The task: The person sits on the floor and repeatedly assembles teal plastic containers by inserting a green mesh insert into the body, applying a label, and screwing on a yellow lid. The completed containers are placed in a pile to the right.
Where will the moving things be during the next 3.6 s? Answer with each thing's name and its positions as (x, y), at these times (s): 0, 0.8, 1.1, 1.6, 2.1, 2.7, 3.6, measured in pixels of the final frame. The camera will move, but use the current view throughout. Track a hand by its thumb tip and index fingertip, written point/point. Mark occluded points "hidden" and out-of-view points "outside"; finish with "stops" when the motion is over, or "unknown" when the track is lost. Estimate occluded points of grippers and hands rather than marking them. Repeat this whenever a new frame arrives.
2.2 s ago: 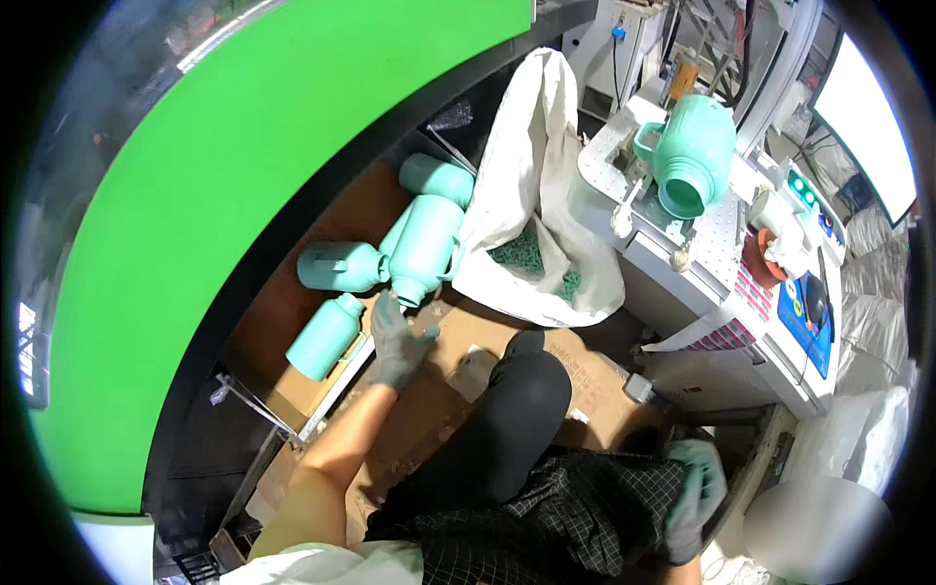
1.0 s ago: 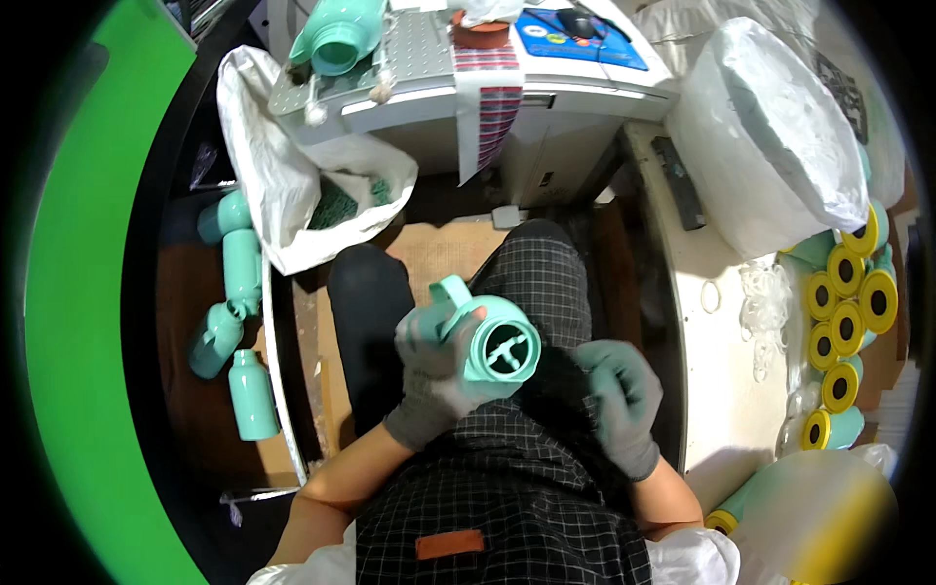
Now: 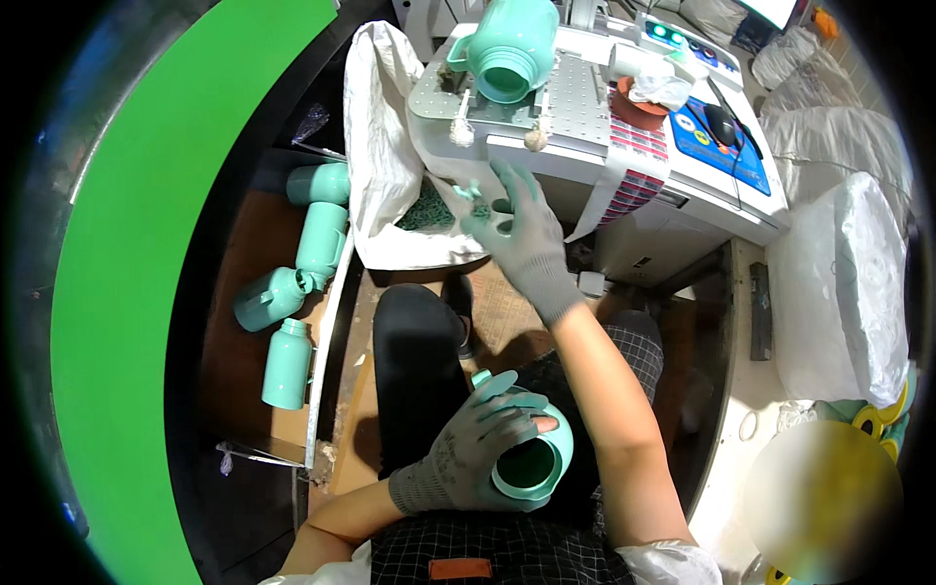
teal plastic jug: (524, 442) (587, 437) (596, 422) (568, 401) (564, 389) (579, 438) (678, 401)
translucent white ring: (747, 426) (740, 428) (654, 384) (568, 425) (568, 442) (568, 462) hidden
left hand: (542, 496)/(556, 423) (588, 493)/(632, 426) (588, 472)/(635, 410) (554, 452)/(574, 411) (529, 413)/(545, 387) (579, 425)/(600, 395) (611, 204)/(581, 164)
right hand: (480, 209)/(502, 164) (745, 431)/(748, 439) (642, 414)/(653, 398) (549, 471)/(576, 432) (522, 449)/(542, 418) (539, 465)/(580, 459) (650, 487)/(705, 460)

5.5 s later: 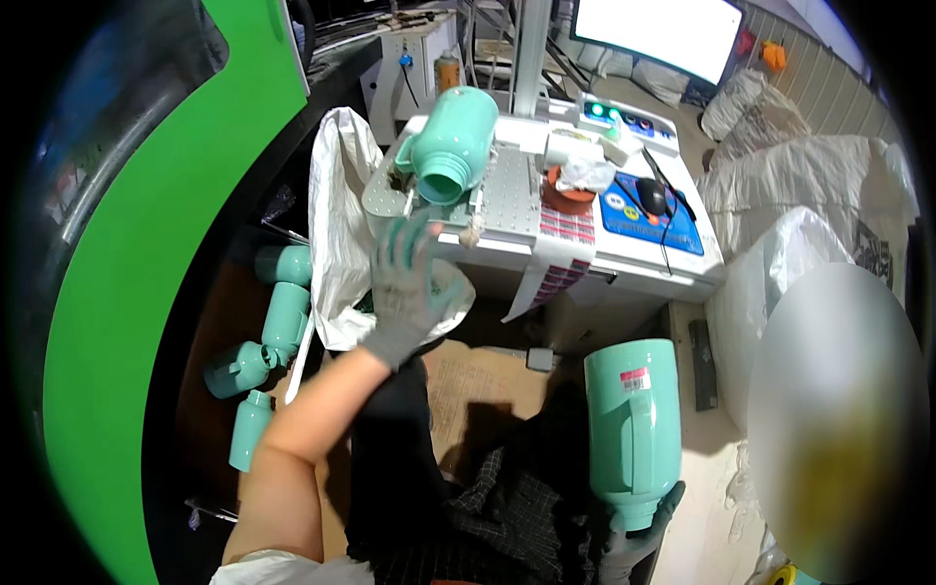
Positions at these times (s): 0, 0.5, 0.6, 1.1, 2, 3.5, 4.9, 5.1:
teal plastic jug: (633, 427) (511, 161) (455, 136) (436, 141) stops
teal plastic jug: (452, 142) (373, 383) (401, 464) (441, 483) (475, 477) (479, 471) (469, 475) (459, 471)
bunch of white rings: hidden hidden hidden hidden hidden (862, 236) (755, 468) (755, 468)
left hand: (454, 277)/(439, 222) (417, 477)/(373, 429) (454, 496)/(427, 422) (425, 478)/(425, 426) (457, 453)/(448, 398) (468, 443)/(452, 395) (459, 434)/(465, 378) (446, 426)/(457, 375)
right hand: (621, 514)/(676, 478) (523, 249)/(540, 174) (460, 206)/(451, 144) (407, 187)/(402, 162) (767, 273)/(800, 229) (849, 237)/(856, 228) (791, 454)/(805, 445) (794, 463)/(803, 455)

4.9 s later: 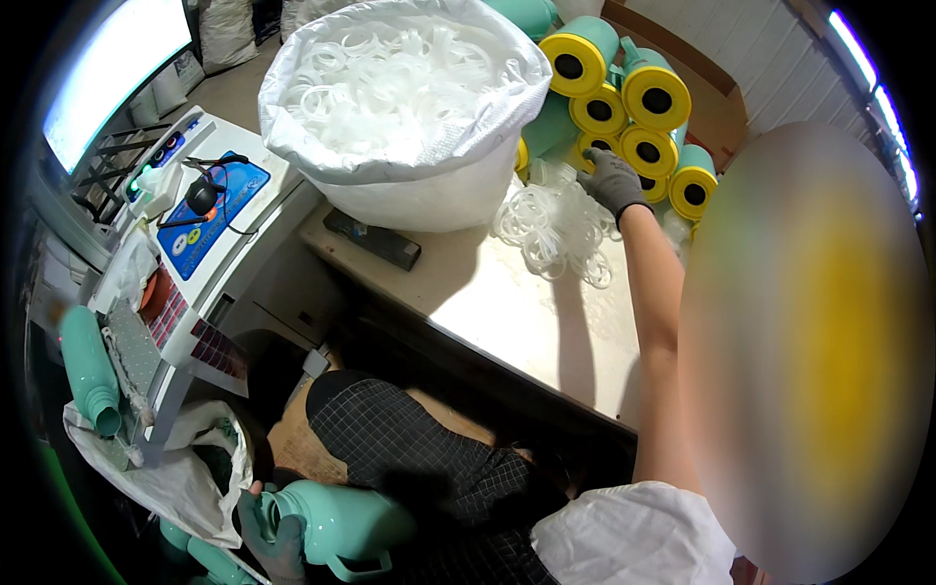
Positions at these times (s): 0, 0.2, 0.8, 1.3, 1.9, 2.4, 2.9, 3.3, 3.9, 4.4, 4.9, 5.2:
teal plastic jug: (339, 526) (337, 529) (335, 519) (307, 491) (351, 487) (330, 508) (411, 449) (752, 95) (708, 132) stops
yellow screw lid: hidden hidden (819, 266) (695, 299) (377, 463) (398, 417) (483, 331) (803, 143) (717, 157) stops
left hand: (288, 522)/(252, 483) (283, 523)/(251, 484) (275, 502)/(257, 477) (228, 518)/(232, 500) (279, 522)/(289, 515) (250, 556)/(254, 539) (388, 572)/(296, 523) (393, 481)/(343, 438) (393, 473)/(356, 434) (266, 538)/(238, 544) outside/(244, 583) outside
right hand: (577, 176)/(585, 154) (590, 178)/(592, 163) (815, 265)/(821, 236) (695, 301)/(727, 248) (410, 511)/(380, 451) (427, 442)/(402, 410) (522, 341)/(482, 339) (772, 116)/(788, 144) (658, 171)/(692, 165) (317, 465)/(291, 445) (335, 484)/(326, 476) (310, 517)/(296, 507)

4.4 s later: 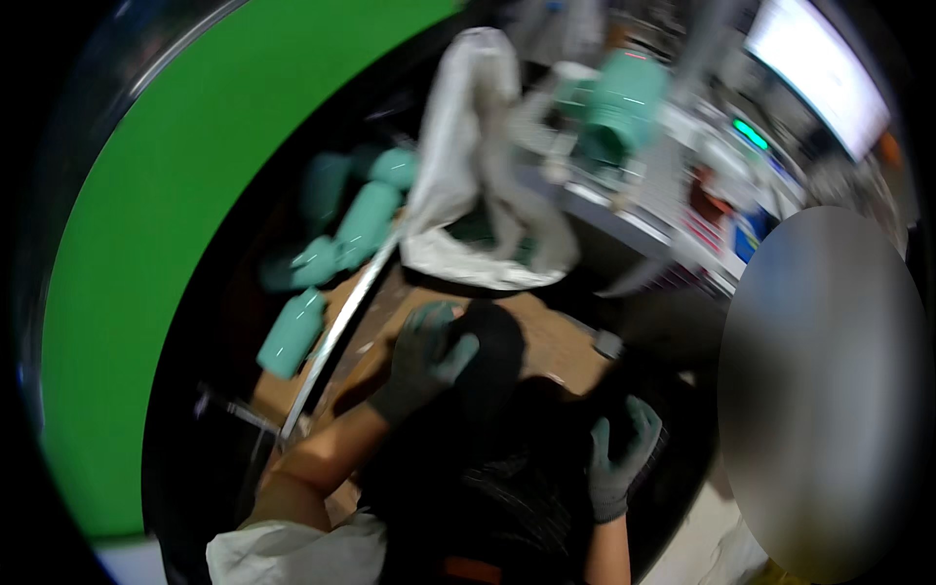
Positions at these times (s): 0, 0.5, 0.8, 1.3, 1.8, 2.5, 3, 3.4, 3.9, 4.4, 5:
teal plastic jug: (300, 265) (281, 281) (335, 248) (578, 502) (544, 475) (502, 464) (599, 503) (605, 519) (607, 508) (593, 498) (600, 493)
translucent white ring: hidden hidden hidden hidden hidden hidden hidden hidden (720, 523) (581, 467) hidden
teal cross-shaped plastic piece: hidden hidden (342, 260) (570, 514) hidden hidden hidden hidden hidden hidden hidden
left hand: (466, 343)/(458, 312) (333, 281)/(337, 259) (347, 287)/(323, 235) (550, 535)/(632, 491) (534, 548)/(605, 511) (503, 546)/(564, 497) (547, 513)/(596, 466) (556, 516)/(610, 485) (562, 497)/(626, 438) (561, 485)/(573, 471) (565, 464)/(594, 457)
right hand: (601, 424)/(627, 402) (560, 428)/(567, 418) (548, 426)/(554, 408) (577, 541)/(603, 527) (558, 542)/(557, 529) (523, 264)/(552, 232) (676, 500)/(679, 500) (748, 531)/(749, 539) (733, 525)/(734, 526) (571, 485)/(593, 468) (541, 498)/(575, 467)

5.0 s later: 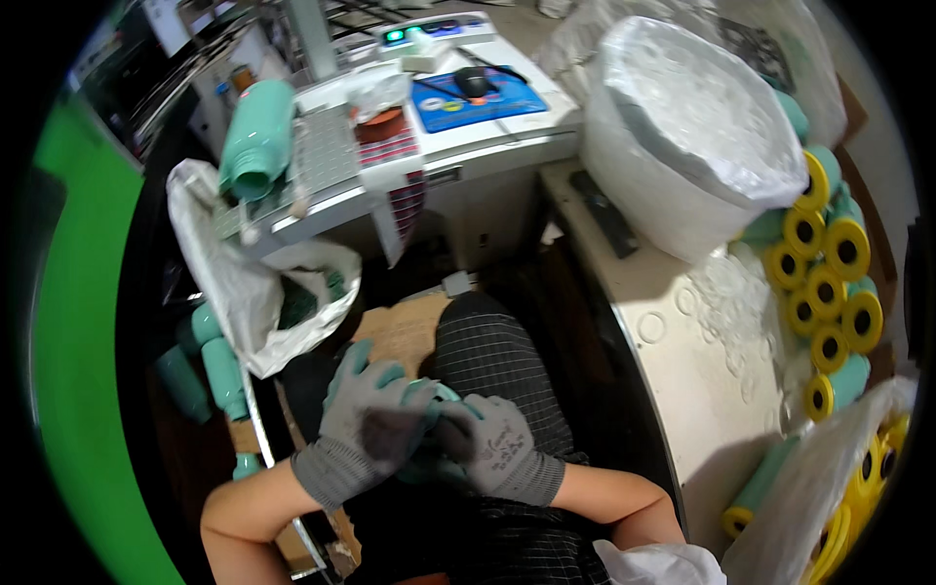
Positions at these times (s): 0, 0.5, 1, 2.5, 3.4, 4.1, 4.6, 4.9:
teal plastic jug: (427, 424) (417, 447) (430, 452) (502, 439) (529, 328) (523, 335) (532, 327) (517, 251)
red barcode label: hidden hidden hidden hidden (382, 202) (471, 299) (511, 284) (504, 187)
left hand: (417, 418)/(428, 395) (430, 419)/(426, 412) (430, 439)/(442, 414) (435, 355)/(424, 316) (397, 210)/(388, 191) (452, 300)/(464, 303) (409, 307)/(381, 296) (268, 200)/(274, 166)
right hand: (431, 457)/(436, 412) (438, 465)/(451, 446) (432, 471)/(436, 445) (606, 432)/(590, 402) (552, 423)/(606, 364) (529, 433)/(582, 385) (545, 425)/(606, 364) (555, 354)/(614, 284)

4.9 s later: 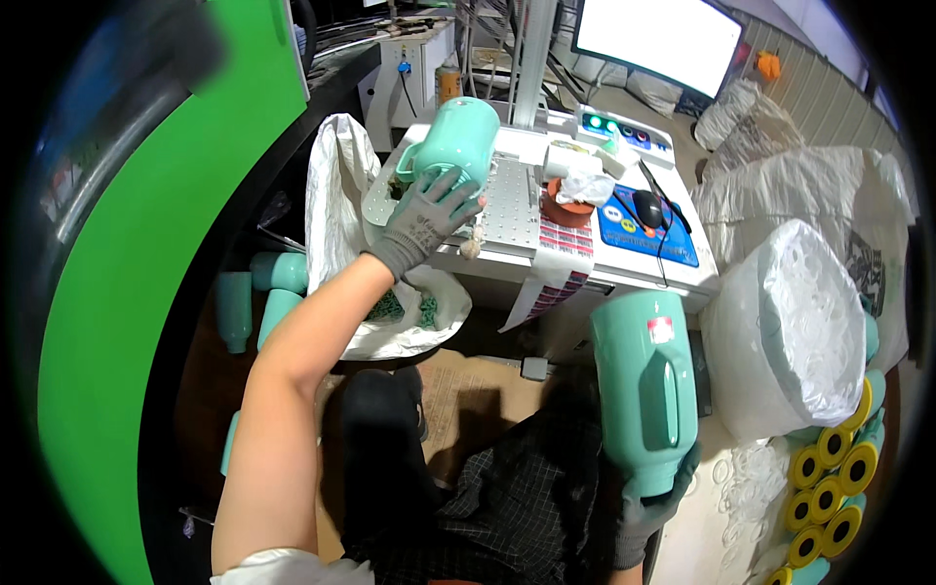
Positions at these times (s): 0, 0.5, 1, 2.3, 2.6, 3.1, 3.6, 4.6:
teal plastic jug: (455, 146) (477, 149) (453, 377) (442, 468) (471, 471) (443, 427) (460, 426) (483, 485)
teal plastic jug: (645, 388) (623, 248) (548, 188) (476, 157) stops
yellow screw lid: hidden hidden hidden hidden hidden hidden (591, 531) (602, 506)
red barcode label: hidden hidden hidden hidden hidden hidden (448, 441) (514, 483)
red barcode label: (660, 331) (616, 181) (501, 135) hidden hidden hidden hidden hidden
left hand: (454, 216)/(482, 193) (467, 222)/(500, 196) (442, 448)/(432, 416) (431, 425)/(446, 393) (490, 449)/(510, 410) (408, 369)/(421, 344) (407, 411)/(412, 378) (416, 436)/(437, 446)
right hand: (632, 480)/(693, 444) (633, 344)/(697, 302) (561, 276)/(594, 207) outside unknown

